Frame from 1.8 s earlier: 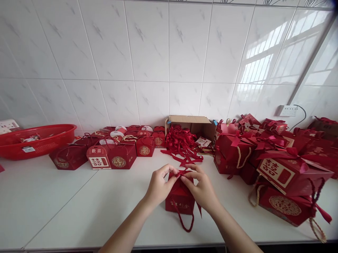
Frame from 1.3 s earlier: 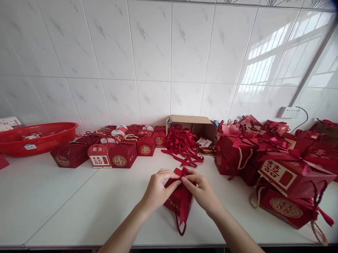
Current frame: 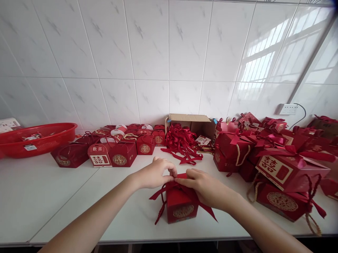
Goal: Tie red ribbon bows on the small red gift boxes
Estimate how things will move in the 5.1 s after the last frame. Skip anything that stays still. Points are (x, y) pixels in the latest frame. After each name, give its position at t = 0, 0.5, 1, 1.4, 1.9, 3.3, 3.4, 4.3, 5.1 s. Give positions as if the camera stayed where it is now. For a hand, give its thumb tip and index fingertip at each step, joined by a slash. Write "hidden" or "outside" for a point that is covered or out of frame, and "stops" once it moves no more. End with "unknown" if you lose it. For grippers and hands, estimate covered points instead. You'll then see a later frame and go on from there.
red satin ribbon bow: (177, 183) (178, 187) (178, 188) (180, 185) (188, 183) (189, 184) (190, 182) (191, 185) (189, 186)
left hand: (173, 178)/(177, 181) (174, 175)/(176, 177) (175, 173)/(176, 181) (184, 179)/(183, 183) (187, 182)/(185, 184) (189, 188)/(172, 184) unknown
right hand: (193, 184)/(173, 180) (188, 193)/(175, 193) (191, 187)/(177, 195) (192, 188)/(180, 197) (195, 179)/(201, 178) (199, 175)/(199, 175) (198, 176)/(195, 173) (198, 175)/(202, 182) (200, 176)/(202, 183)

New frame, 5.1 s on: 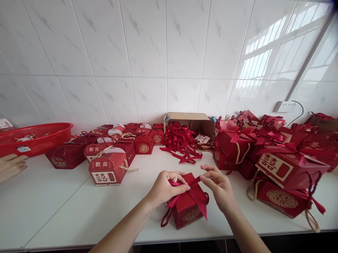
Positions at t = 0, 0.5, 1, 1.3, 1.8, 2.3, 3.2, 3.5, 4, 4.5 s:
small red gift box with dark red cord handles: (187, 204) (188, 204) (189, 204) (188, 204) (189, 204) (190, 210) (188, 211) (188, 211) (204, 202) (254, 191)
red satin ribbon bow: (190, 186) (189, 183) (191, 187) (190, 185) (187, 189) (184, 193) (187, 196) (187, 196) (206, 188) (261, 182)
left hand: (190, 187)/(188, 189) (188, 181)/(176, 186) (190, 189)/(173, 187) (189, 182)/(175, 185) (182, 165)/(185, 178) (182, 172)/(185, 178) (180, 167)/(185, 173) (154, 174)/(162, 179) (152, 199)/(152, 193) (152, 200)/(151, 196)
right hand: (200, 175)/(202, 183) (201, 175)/(200, 182) (200, 175)/(201, 181) (201, 175)/(199, 180) (210, 187)/(202, 169) (183, 192)/(187, 193) (195, 183)/(190, 185) (222, 234)/(202, 171) (216, 223)/(216, 181) (256, 198)/(275, 181)

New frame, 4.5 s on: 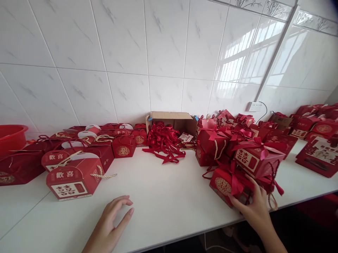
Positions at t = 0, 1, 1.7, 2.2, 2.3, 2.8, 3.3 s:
small red gift box with dark red cord handles: (229, 185) (250, 160) (270, 165) stops
red gift box with double-happiness label: (257, 159) (277, 146) (282, 147) stops
red gift box with gold medallion: (259, 184) (280, 167) (285, 168) stops
red gift box with bow and gold rope handles: (211, 143) (211, 143) (211, 141) (210, 141) (215, 143) (251, 147) (255, 146)
red gift box with gold medallion: (206, 158) (206, 158) (206, 157) (204, 156) (208, 158) (242, 164) (243, 161)
left hand: (130, 210)/(130, 205) (130, 209)/(130, 204) (130, 210)/(131, 205) (131, 211)/(132, 207) (131, 211)/(132, 207) (132, 213)/(133, 207) (112, 207)/(111, 191)
right hand: (231, 191)/(246, 174) (246, 162)/(271, 154) (204, 159)/(217, 151) (197, 154)/(217, 150) (203, 159)/(222, 152) (236, 164)/(258, 160) (238, 173)/(252, 171)

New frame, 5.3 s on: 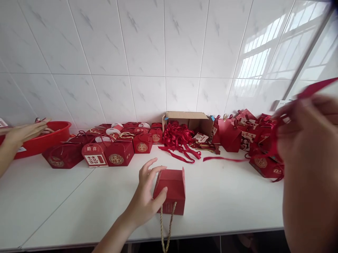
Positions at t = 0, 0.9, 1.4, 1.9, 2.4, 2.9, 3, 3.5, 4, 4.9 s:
long red satin ribbon: hidden (206, 181) (179, 171) (177, 169) (178, 169) (181, 166) (182, 167) (188, 193) (194, 192) (172, 174)
left hand: (163, 186)/(166, 169) (178, 178)/(182, 174) (147, 158)/(148, 157) (135, 156)/(135, 155) (141, 156)/(141, 153) (165, 156)/(169, 155) (164, 157)/(168, 156) (157, 176)/(152, 165) (158, 177)/(153, 171) (138, 182)/(136, 187)

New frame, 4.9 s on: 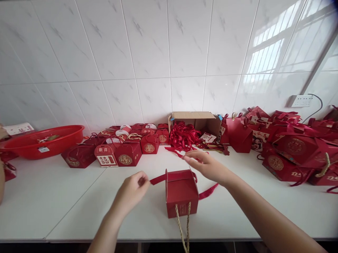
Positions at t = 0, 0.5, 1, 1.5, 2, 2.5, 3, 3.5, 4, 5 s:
small red gift box with rounded flaps and gold rope handles: (182, 194) (182, 194) (182, 194) (182, 194) (180, 195) (181, 194) (185, 196) (185, 202) stops
long red satin ribbon: (180, 175) (180, 175) (178, 175) (177, 175) (178, 177) (178, 176) (183, 175) (181, 176) (182, 179) (184, 148)
left hand: (146, 182)/(144, 187) (164, 174)/(165, 180) (162, 173)/(155, 182) (157, 179)/(148, 186) (161, 179)/(154, 189) (164, 205)/(167, 213) unknown
right hand: (185, 160)/(183, 163) (198, 178)/(196, 175) (196, 167)/(198, 168) (195, 174)/(195, 175) (192, 173)/(201, 180) (198, 192)/(192, 191) (204, 194)/(197, 188) (220, 171)/(220, 172) (210, 147)/(209, 147) (201, 142)/(199, 144)

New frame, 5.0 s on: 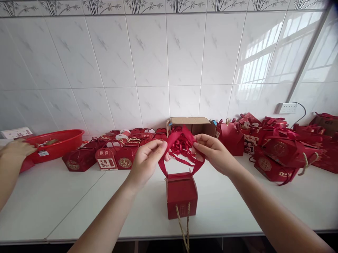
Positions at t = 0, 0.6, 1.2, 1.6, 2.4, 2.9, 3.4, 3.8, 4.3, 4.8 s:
long red satin ribbon: (181, 148) (177, 158) (182, 170) (182, 182) (179, 182) (180, 182) (180, 182) (183, 186) (190, 176) (187, 179)
left hand: (167, 143)/(169, 155) (170, 151)/(172, 144) (147, 162)/(142, 145) (134, 184)/(137, 177) (183, 192)/(181, 179) (181, 189)/(181, 177) (168, 176)/(163, 191) (169, 183)/(160, 194) (188, 186)/(183, 177) (182, 180)/(179, 173)
right hand: (194, 142)/(193, 144) (189, 156)/(176, 160) (217, 166)/(220, 176) (230, 181)/(231, 188) (185, 183)/(186, 176) (185, 183)/(187, 176) (192, 176)/(202, 191) (197, 182)/(206, 192) (195, 174)/(193, 179) (187, 181)/(184, 183)

